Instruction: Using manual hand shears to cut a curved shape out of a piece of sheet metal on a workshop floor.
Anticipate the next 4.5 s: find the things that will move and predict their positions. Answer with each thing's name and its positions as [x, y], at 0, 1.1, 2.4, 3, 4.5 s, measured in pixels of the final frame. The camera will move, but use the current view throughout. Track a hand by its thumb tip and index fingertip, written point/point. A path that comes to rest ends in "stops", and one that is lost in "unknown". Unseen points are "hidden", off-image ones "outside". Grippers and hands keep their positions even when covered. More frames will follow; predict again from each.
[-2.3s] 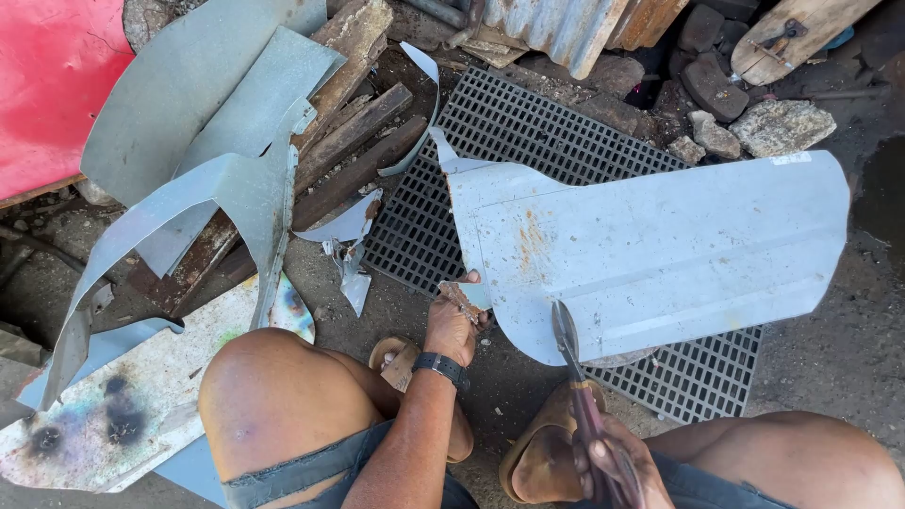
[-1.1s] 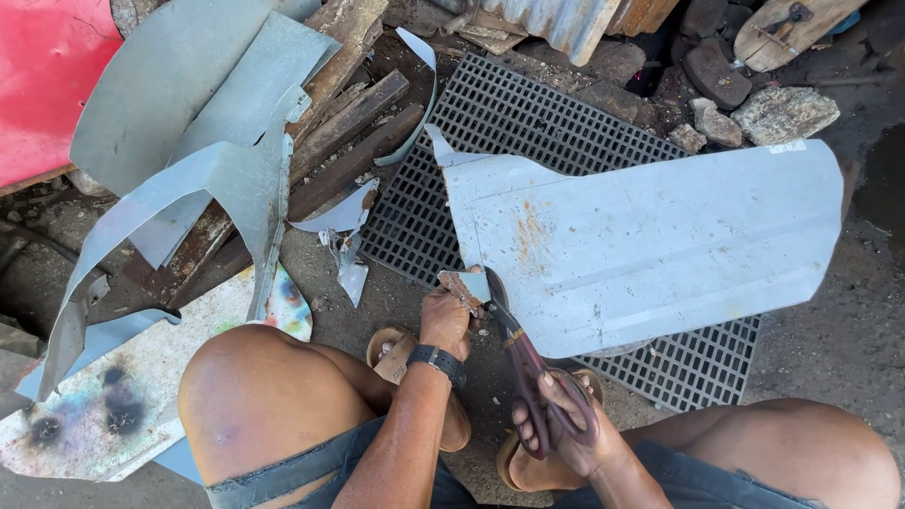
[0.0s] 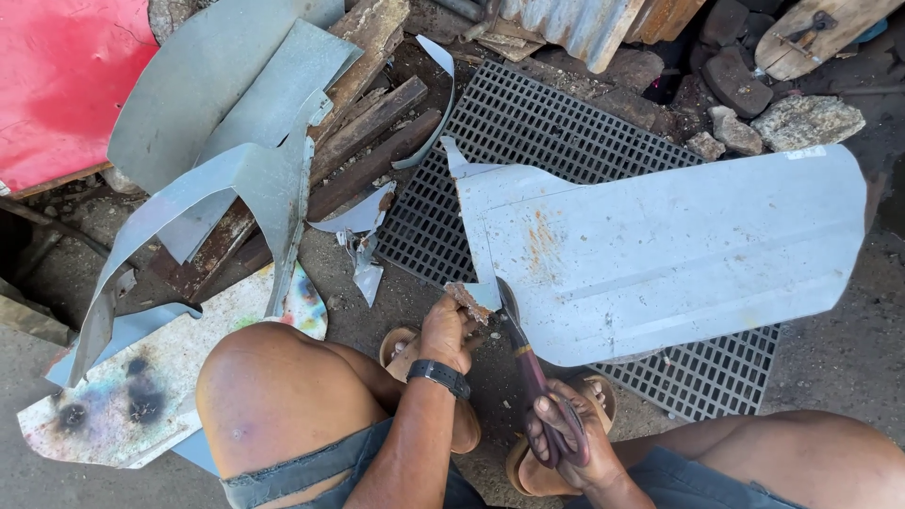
large pale blue metal sheet with rust stain: [659, 254] [664, 253] [684, 273] stops
left hand: [450, 297]/[469, 298] [508, 310]/[488, 286] [513, 312]/[500, 321] [571, 374]/[559, 374] [500, 307]/[501, 303]
right hand: [540, 400]/[531, 393] [542, 395]/[530, 387] [528, 403]/[524, 381] [522, 409]/[517, 389] [557, 395]/[535, 390]

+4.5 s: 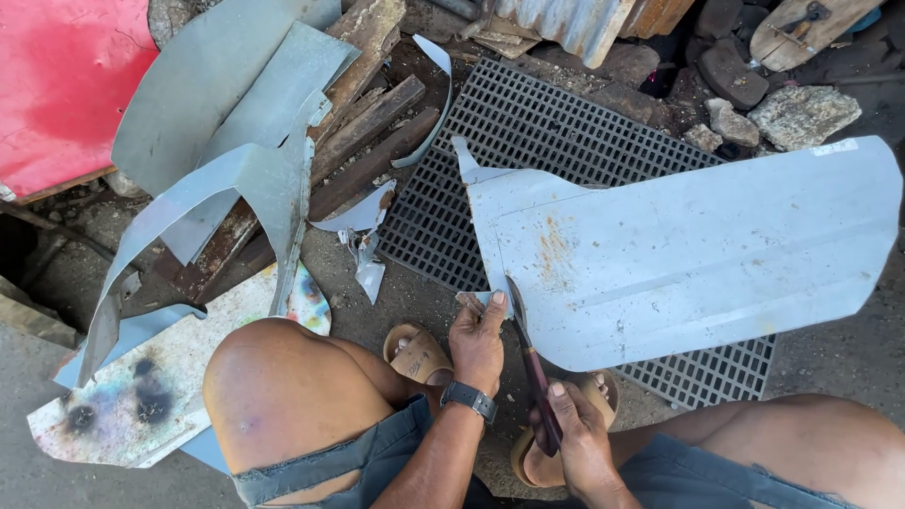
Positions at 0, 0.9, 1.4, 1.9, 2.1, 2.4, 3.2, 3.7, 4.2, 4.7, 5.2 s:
large pale blue metal sheet with rust stain: [680, 254] [660, 257] [671, 252] [671, 253] [671, 253] [671, 253] [671, 254] [670, 258] [663, 257] [667, 255] [664, 248]
left hand: [499, 299]/[500, 296] [493, 293]/[476, 324] [490, 291]/[471, 326] [566, 364]/[550, 367] [554, 360]/[540, 363] [550, 359]/[538, 364] [502, 315]/[498, 321] [487, 298]/[482, 309] stops
right hand: [557, 384]/[536, 381] [556, 403]/[550, 388] [538, 391]/[542, 386] [536, 397]/[537, 372] [563, 385]/[532, 384] [557, 373]/[537, 364] [568, 384]/[549, 384] [580, 384]/[562, 391] [569, 422]/[543, 386] [540, 391]/[537, 386] [527, 390]/[531, 370]

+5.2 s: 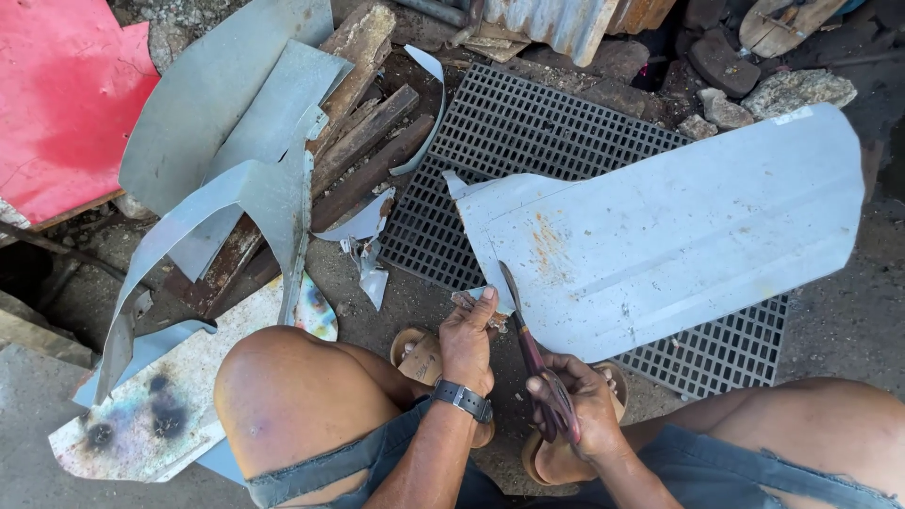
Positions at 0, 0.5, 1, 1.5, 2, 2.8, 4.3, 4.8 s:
left hand: [492, 293]/[486, 312] [574, 356]/[566, 363] [554, 353]/[545, 353] [552, 354]/[544, 355] [513, 310]/[506, 310] [494, 300]/[500, 308] [549, 336]/[542, 339] [547, 340]/[540, 335]
right hand: [533, 383]/[536, 364] [545, 386]/[545, 361] [556, 361]/[530, 352] [552, 365]/[536, 378] [576, 352]/[541, 341] [544, 382]/[543, 337] [557, 359]/[531, 355] [548, 356]/[534, 348]

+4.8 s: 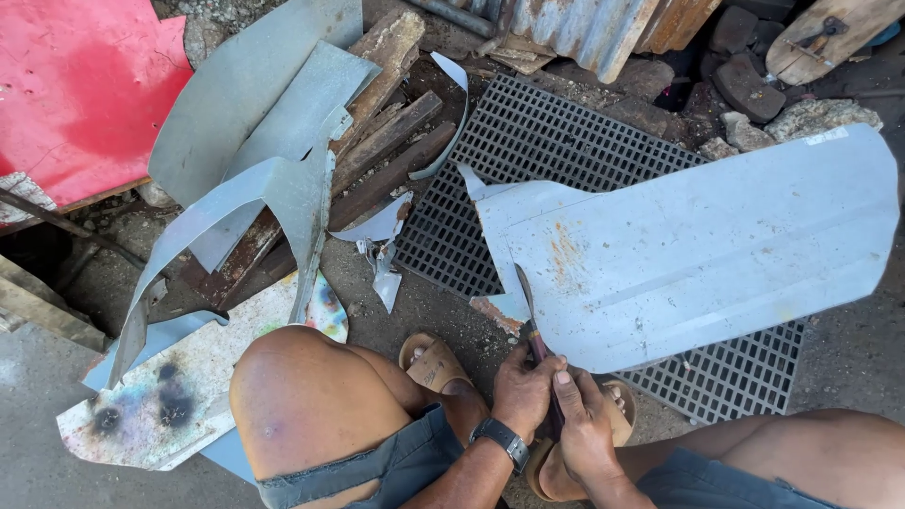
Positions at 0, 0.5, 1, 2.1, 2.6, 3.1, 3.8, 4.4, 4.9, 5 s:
large pale blue metal sheet with rust stain: [687, 250] [679, 256] [707, 298] [696, 286] [698, 285] [698, 285] stops
hand shears with maroon handles: [542, 352] [546, 366] [548, 375] [550, 376] [547, 370] [549, 364] [544, 362] stops
left hand: [562, 357]/[555, 352] [537, 324]/[493, 292] [542, 328]/[519, 301] [525, 315]/[513, 337] [520, 307]/[490, 346] [522, 310]/[507, 339] [553, 334]/[506, 340] [563, 361]/[558, 367] [563, 362]/[554, 371] [560, 348]/[551, 379]
right hand: [563, 374]/[548, 364] [581, 379]/[567, 362] [571, 396]/[571, 396] [563, 405]/[560, 372] [554, 403]/[553, 379] [575, 385]/[544, 376] [542, 389]/[538, 373] [576, 380]/[550, 366] [562, 379]/[542, 370] [567, 379]/[546, 370]

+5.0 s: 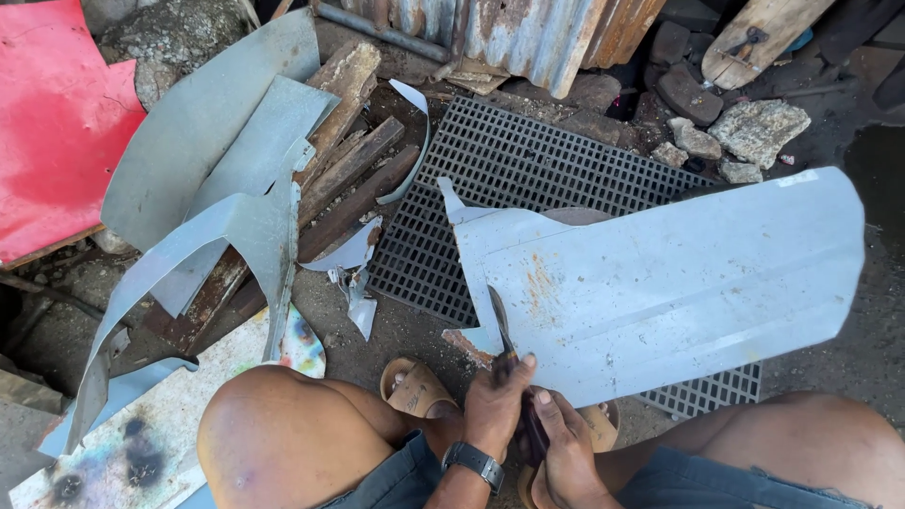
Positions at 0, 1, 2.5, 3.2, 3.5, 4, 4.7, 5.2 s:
left hand: [533, 359]/[528, 390] [503, 345]/[492, 362] [541, 372]/[536, 389] [538, 376]/[537, 389] [513, 361]/[484, 347] [502, 352]/[497, 364] [506, 353]/[494, 353] [503, 352]/[472, 388]
right hand: [543, 389]/[522, 381] [586, 396]/[531, 407] [531, 402]/[518, 386] [539, 402]/[525, 401] [555, 399]/[535, 402] [552, 409]/[535, 406] [541, 414]/[536, 396] [524, 410]/[527, 399]

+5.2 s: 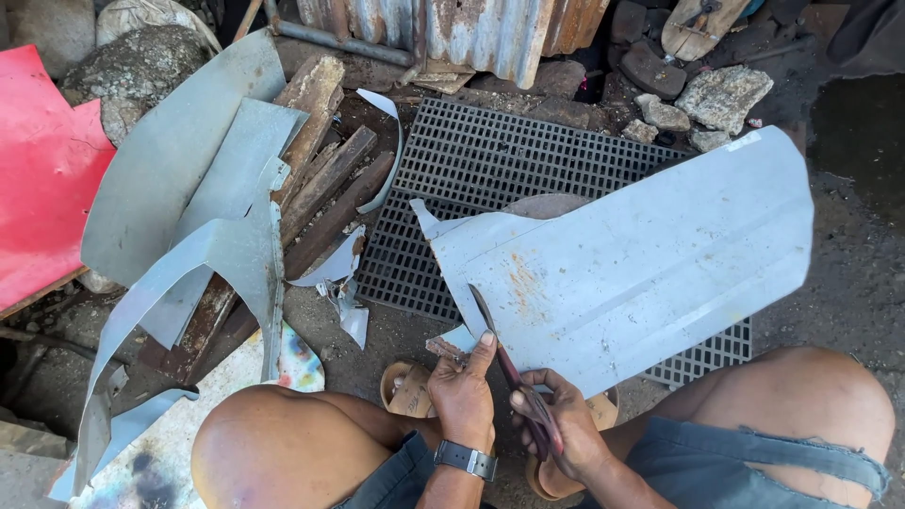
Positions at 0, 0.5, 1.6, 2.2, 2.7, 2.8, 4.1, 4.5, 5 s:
large pale blue metal sheet with rust stain: [628, 266] [628, 264] [629, 259] [640, 253] [620, 252] stops
hand shears with maroon handles: [509, 369] [502, 361] [503, 359] [507, 352] [505, 360] [504, 355] [499, 344] stops
left hand: [488, 341]/[462, 380] [487, 340]/[465, 379] [516, 353]/[511, 373] [472, 342]/[462, 328] [459, 325]/[465, 340] [460, 326]/[462, 352] [509, 347]/[503, 354] [513, 345]/[481, 352] [508, 335]/[513, 336]
right hand: [514, 395]/[517, 384] [498, 384]/[509, 375] [514, 376]/[507, 357] [541, 404]/[509, 369] [511, 384]/[513, 370] [515, 373]/[510, 367] [507, 352]/[498, 356] [527, 333]/[500, 347] [509, 345]/[516, 377]

